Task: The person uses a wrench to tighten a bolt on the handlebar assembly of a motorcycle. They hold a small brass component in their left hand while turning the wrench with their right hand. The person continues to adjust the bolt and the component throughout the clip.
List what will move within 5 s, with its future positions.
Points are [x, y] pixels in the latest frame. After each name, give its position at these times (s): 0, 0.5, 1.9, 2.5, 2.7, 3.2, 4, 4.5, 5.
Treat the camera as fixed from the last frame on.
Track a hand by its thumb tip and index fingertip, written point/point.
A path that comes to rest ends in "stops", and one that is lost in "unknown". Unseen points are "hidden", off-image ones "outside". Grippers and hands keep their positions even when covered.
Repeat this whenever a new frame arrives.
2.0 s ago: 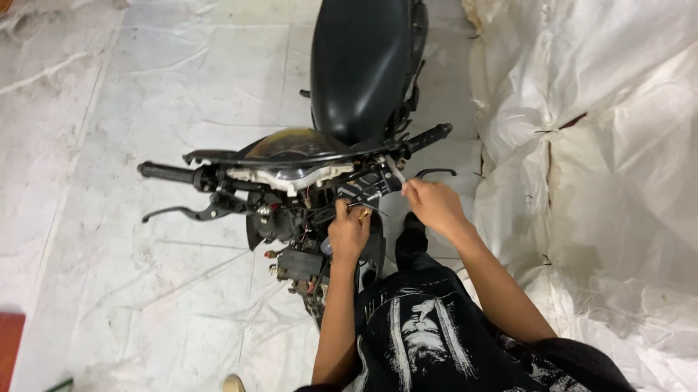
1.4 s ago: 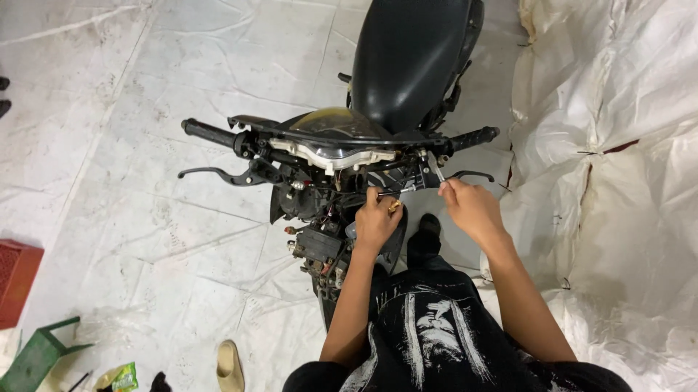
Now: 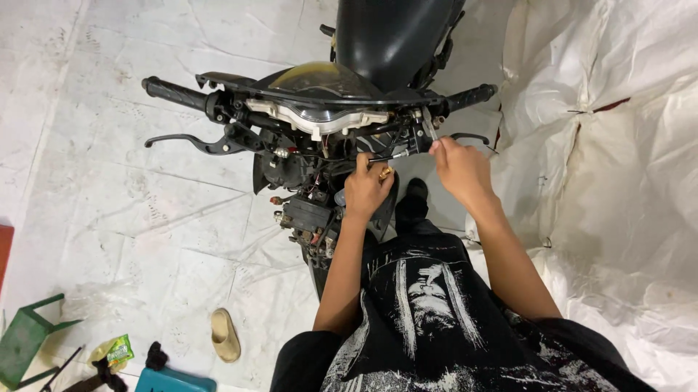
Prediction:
right hand: [435, 146]/[440, 160] [439, 150]/[446, 158] [443, 154]/[447, 159] [447, 154]/[454, 159] [444, 152]/[453, 158] [449, 155]/[456, 159] stops

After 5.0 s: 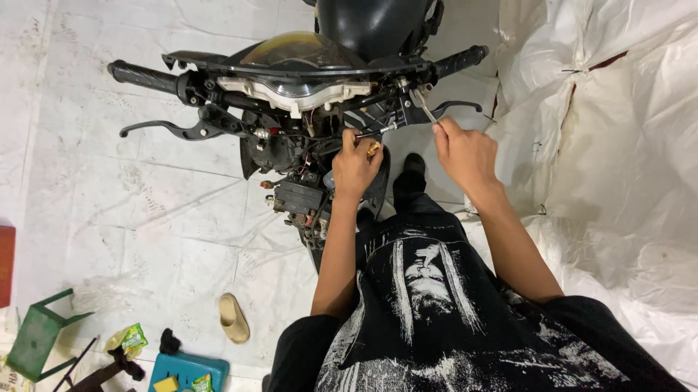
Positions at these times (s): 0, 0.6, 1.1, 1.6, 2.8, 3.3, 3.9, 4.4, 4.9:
silver wrench: [430, 115] [429, 116] [427, 113] [428, 107] [412, 106] [408, 108] [407, 121] [380, 142] [401, 137]
small brass-colored tool with thin shaft: [374, 147] [371, 147] [368, 148] [366, 146] [359, 141] [359, 142] hidden hidden hidden
left hand: [379, 148]/[372, 147] [379, 145]/[370, 145] [389, 146]/[371, 148] [388, 137]/[368, 151] [372, 126]/[365, 154] [367, 126]/[363, 155] [370, 138]/[367, 157] [366, 149]/[370, 174] [371, 159]/[371, 178]
right hand: [438, 129]/[446, 135] [442, 127]/[448, 131] [443, 112]/[451, 119] [443, 103]/[455, 107] [427, 106]/[437, 108] [423, 108]/[430, 109] [421, 126]/[427, 130] [397, 153]/[401, 159] [401, 152]/[404, 156]

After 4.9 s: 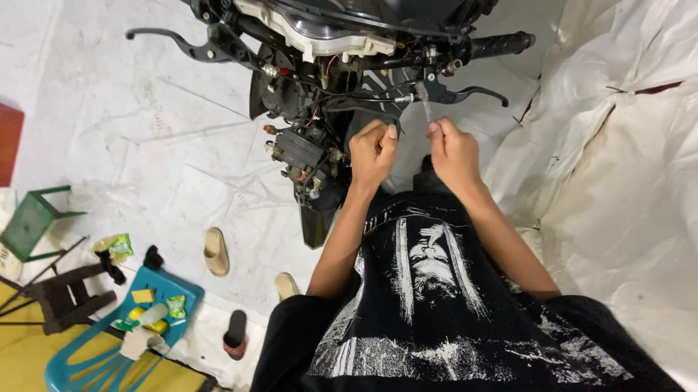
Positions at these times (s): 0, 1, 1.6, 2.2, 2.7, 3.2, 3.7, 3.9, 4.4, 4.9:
silver wrench: [429, 113] [427, 112] [394, 115] [407, 120] [421, 122] [401, 121] [424, 119] [405, 119] [410, 114] [420, 117]
left hand: [394, 129]/[387, 149] [376, 104]/[375, 112] stops
right hand: [424, 130]/[426, 135] [419, 130]/[418, 137] [402, 129]/[403, 138] [410, 137]/[409, 145] [417, 139]/[417, 145] [406, 139]/[408, 144] [419, 139]/[417, 146] [409, 138]/[408, 147] [411, 132]/[410, 141] [419, 135]/[419, 141]

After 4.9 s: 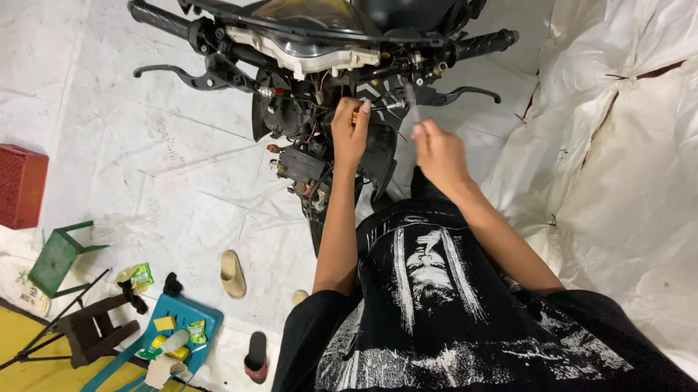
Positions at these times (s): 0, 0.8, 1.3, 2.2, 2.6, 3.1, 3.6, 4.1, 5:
silver wrench: [414, 113] [412, 123] [402, 124] [401, 126] [398, 129] [401, 128] [401, 141] stops
small brass-colored tool with thin shaft: [356, 117] [355, 116] [355, 114] [355, 117] [355, 119] [356, 120] [355, 132] [360, 125] [360, 124]
left hand: [365, 103]/[367, 117] [367, 103]/[366, 114] [364, 101]/[364, 118] [364, 103]/[364, 120] [365, 103]/[364, 120] [365, 105]/[366, 122] [365, 118]/[364, 127] [371, 111]/[367, 122] [373, 113]/[368, 117]
right hand: [416, 131]/[416, 137] [420, 136]/[418, 150] [403, 137]/[404, 146] [402, 134]/[397, 145] [398, 134]/[393, 146] [397, 135]/[392, 145] [400, 149]/[395, 157] stops

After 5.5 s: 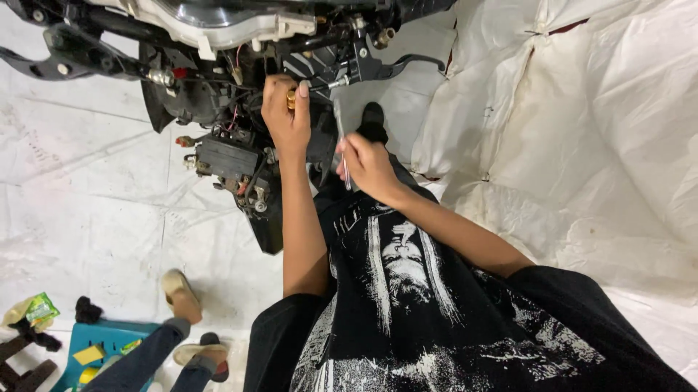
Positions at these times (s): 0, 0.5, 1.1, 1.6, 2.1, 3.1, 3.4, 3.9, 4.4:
silver wrench: [341, 139] [362, 114] [356, 101] [359, 108] [355, 100] [383, 48] [374, 40] [369, 40] [369, 43]
small brass-colored tool with thin shaft: [291, 99] [290, 100] [289, 94] [290, 96] [291, 97] [291, 89] [324, 87] [322, 70] [317, 67]
left hand: [306, 84]/[300, 89] [303, 84]/[298, 90] [301, 81]/[298, 87] [304, 80]/[299, 86] [304, 79]/[301, 88] [292, 66]/[291, 54] [325, 69]/[314, 50] [322, 51]/[315, 38] [317, 44]/[312, 33]
right hand: [345, 142]/[340, 149] [364, 130]/[366, 130] [359, 113]/[363, 119] [365, 117]/[367, 121] [363, 106]/[364, 113] [401, 60]/[397, 60] [398, 41]/[397, 48] [394, 42]/[392, 47] [393, 37]/[395, 45]

